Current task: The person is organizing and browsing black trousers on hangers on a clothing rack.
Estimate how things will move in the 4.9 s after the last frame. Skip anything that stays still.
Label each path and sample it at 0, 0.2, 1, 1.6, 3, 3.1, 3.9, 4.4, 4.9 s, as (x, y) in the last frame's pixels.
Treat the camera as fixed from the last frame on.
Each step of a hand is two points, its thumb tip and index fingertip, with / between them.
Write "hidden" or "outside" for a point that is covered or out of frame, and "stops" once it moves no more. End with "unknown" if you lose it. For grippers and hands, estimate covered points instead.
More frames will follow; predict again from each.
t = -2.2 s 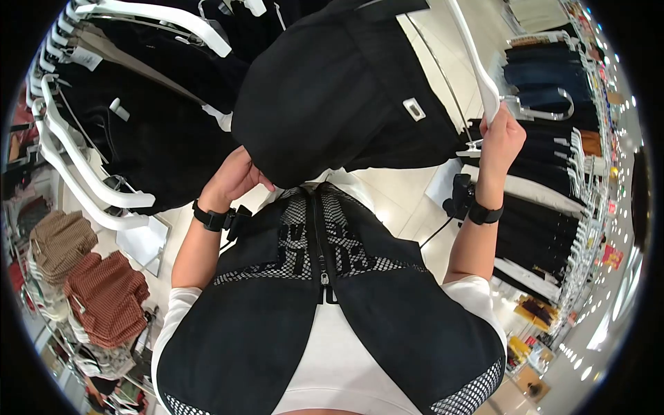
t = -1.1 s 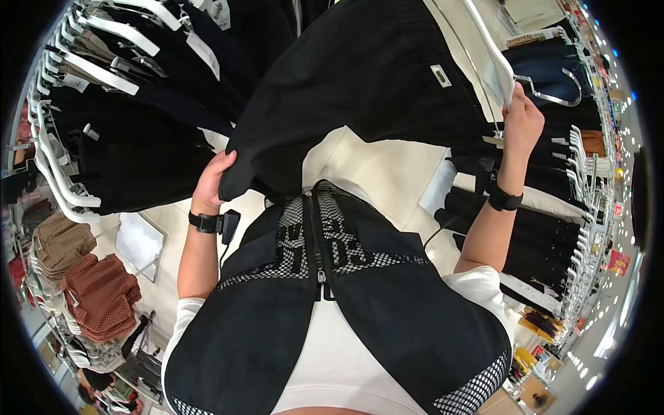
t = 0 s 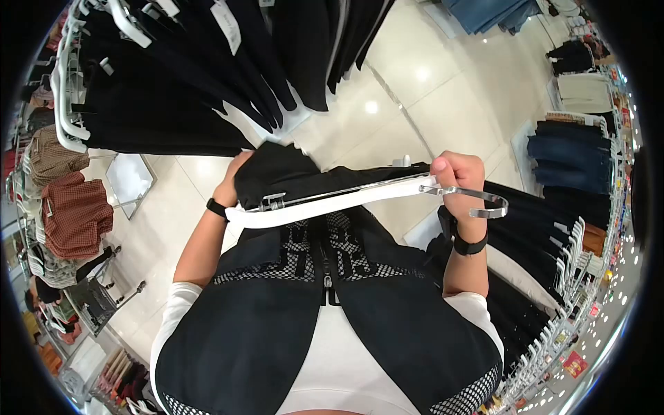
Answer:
black trousers on white hanger: (306, 182) (305, 171) (223, 129) (207, 112) (136, 82) stops
navy trousers on white hanger: (182, 62) (182, 62) (182, 62) (182, 62) (182, 62) (182, 62) (119, 20) (120, 28) (161, 49)
left hand: (261, 160)/(271, 157) (253, 166)/(258, 155) (169, 125)/(161, 98) (147, 123)/(136, 99) (171, 131)/(161, 97) (185, 126)/(158, 87) (115, 16)/(130, 5) (128, 56)/(148, 37) (202, 127)/(200, 95)
right hand: (433, 159)/(437, 178) (403, 145)/(406, 165) (200, 154)/(213, 151) (172, 147)/(181, 145) (82, 95)/(85, 75) (106, 96)/(107, 85) (253, 38)/(258, 38) (217, 47)/(217, 47) (169, 84)/(170, 74)

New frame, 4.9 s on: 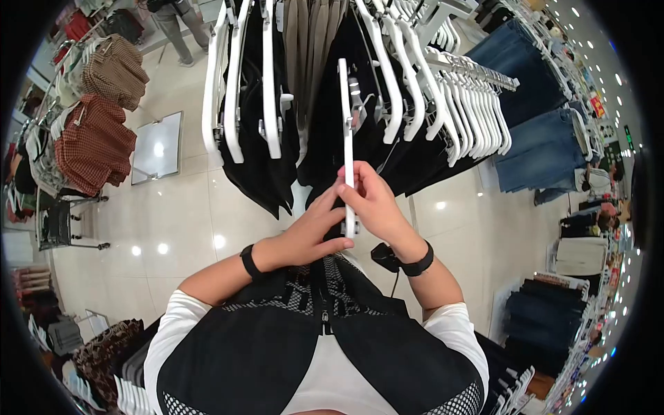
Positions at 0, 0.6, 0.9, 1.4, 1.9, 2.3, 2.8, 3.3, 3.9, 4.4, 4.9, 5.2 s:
navy trousers on white hanger: (340, 140) (349, 222) (335, 250) (368, 286) (410, 262) (416, 230) (427, 227) (410, 262) (426, 282) (460, 277) (456, 255) (435, 237)
left hand: (350, 243)/(359, 216) (319, 203)/(308, 164) (328, 226)/(332, 220) (349, 236)/(358, 234) (354, 250)/(354, 257) (334, 252)/(329, 246) (303, 255)/(307, 252) (305, 242)/(312, 236) (291, 260)/(298, 253) (321, 242)/(317, 241) (320, 262)/(322, 260) (301, 243)/(303, 242)
right hand: (340, 187)/(340, 175) (395, 274)/(406, 274) (394, 332)/(407, 334) (422, 349)/(435, 347) (480, 299)/(489, 299) (503, 281)/(507, 280) (528, 295)/(527, 291) (498, 341)/(499, 340) (512, 358)/(511, 354) (533, 336)/(530, 335) (519, 300)/(518, 299) (506, 299)/(509, 296)

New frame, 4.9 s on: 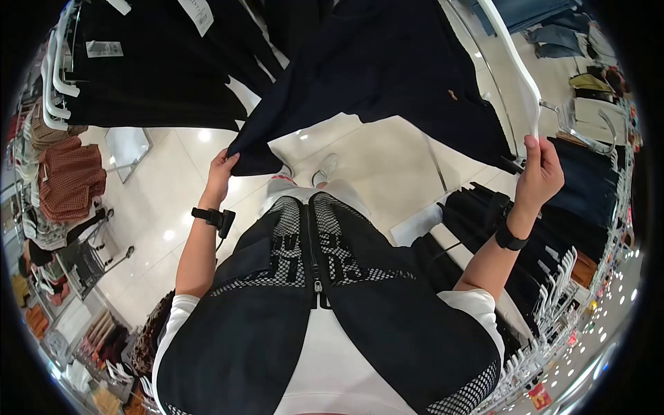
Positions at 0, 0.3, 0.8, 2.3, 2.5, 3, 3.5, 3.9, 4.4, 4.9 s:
navy trousers on white hanger: (384, 73) (339, 61) (267, 180) (320, 116) (299, 112) (231, 121) (162, 74) (95, 61) (106, 41) (100, 47)
left hand: (236, 152)/(242, 149) (209, 141)/(218, 139) (204, 120)/(217, 111) (243, 122)/(241, 130) (245, 140)/(243, 137) (233, 160)/(234, 158) (194, 149)/(200, 147) (188, 146)/(194, 145) (178, 146)/(182, 143) (175, 90)/(185, 80)
right hand: (529, 132)/(529, 133) (504, 131)/(510, 127) (357, 223)/(376, 204) (410, 179)/(427, 180) (373, 164)/(383, 167) (256, 121)/(266, 128) (139, 99)/(142, 101) (46, 67)/(55, 66) (57, 49)/(67, 39) (137, 43)/(131, 51)

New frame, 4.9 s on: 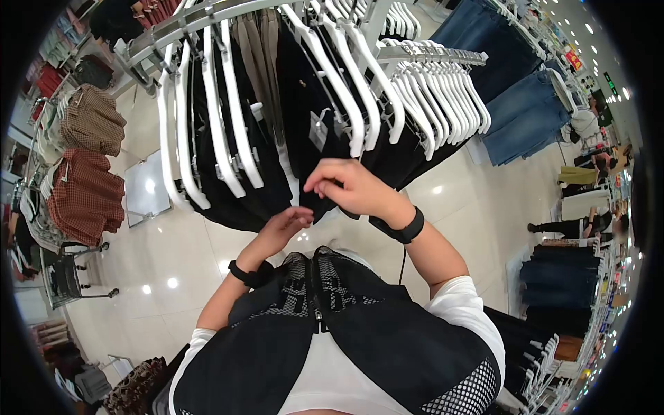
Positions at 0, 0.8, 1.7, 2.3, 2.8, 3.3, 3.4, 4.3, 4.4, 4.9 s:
dark navy trousers on white hanger: (316, 109) (345, 121) (351, 173) (312, 204) (325, 233) (351, 236) (354, 236) (357, 235) (356, 236) (351, 239)
left hand: (304, 222)/(310, 214) (342, 106)/(349, 104) (378, 251)/(367, 222) (315, 248)/(318, 230) (316, 288)/(323, 278) (401, 296)/(384, 314) (404, 292)/(387, 311) (408, 282)/(392, 301) stops
right hand: (322, 185)/(312, 187) (385, 187)/(378, 189) (377, 211)/(359, 196) (334, 238)/(333, 235) (347, 274)/(345, 267) (367, 255)/(367, 252) (368, 254)/(367, 252) (365, 247)/(363, 247) (364, 247)/(362, 248) (359, 247)/(357, 246)

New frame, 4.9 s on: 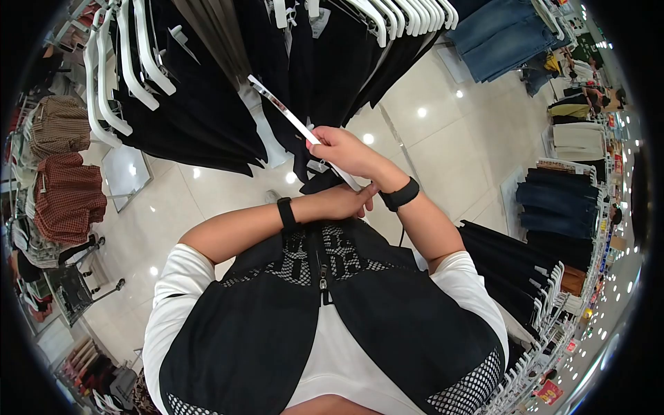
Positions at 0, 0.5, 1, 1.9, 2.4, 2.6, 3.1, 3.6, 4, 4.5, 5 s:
dark navy trousers on white hanger: (303, 143) (312, 132) (334, 159) (335, 175) (306, 135) (302, 122) (273, 137) (292, 157) (328, 166) (362, 125) (308, 126)
left hand: (377, 184)/(366, 211) (349, 190)/(342, 194) (282, 150)/(283, 135) (269, 192)/(272, 180) (242, 155)/(245, 134) (261, 170)/(256, 146) (230, 132)/(244, 124) unknown
right hand: (312, 149)/(311, 150) (348, 155)/(346, 152) (405, 191)/(393, 182) (415, 180)/(425, 166) (421, 140)/(438, 132) (436, 122)/(456, 116) (361, 186)/(382, 188) (385, 202)/(401, 197) (404, 199)/(416, 189) (461, 108)/(466, 117) (448, 100)/(455, 104)

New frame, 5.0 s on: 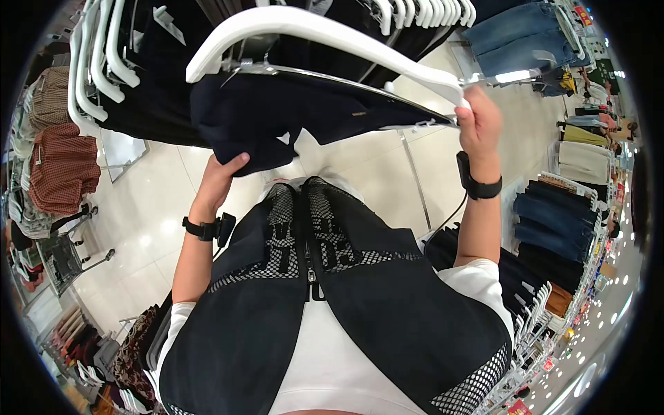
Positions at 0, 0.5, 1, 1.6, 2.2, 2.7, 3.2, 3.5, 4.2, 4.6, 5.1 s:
dark navy trousers on white hanger: (290, 114) (267, 114) (290, 151) (329, 139) (327, 173) (339, 94) (288, 102) (262, 86) (183, 65) (141, 35) (152, 39)
left hand: (247, 156)/(244, 137) (214, 142)/(220, 139) (216, 125)/(217, 137) (234, 141)/(240, 134) (242, 159)/(255, 149) (254, 169)/(270, 160) (235, 143)/(236, 138) (232, 151)/(238, 147) (216, 154)/(222, 152) (207, 144)/(215, 147) (204, 150)/(212, 151)
right hand: (451, 102)/(459, 107) (395, 119)/(422, 130) (392, 154)/(423, 176) (456, 157)/(469, 158) (490, 142)/(485, 136) (490, 81)/(488, 89) (403, 119)/(419, 128) (378, 113)/(391, 140) (236, 89)/(235, 103) (142, 7)/(145, 18) (127, 5)/(139, 10)

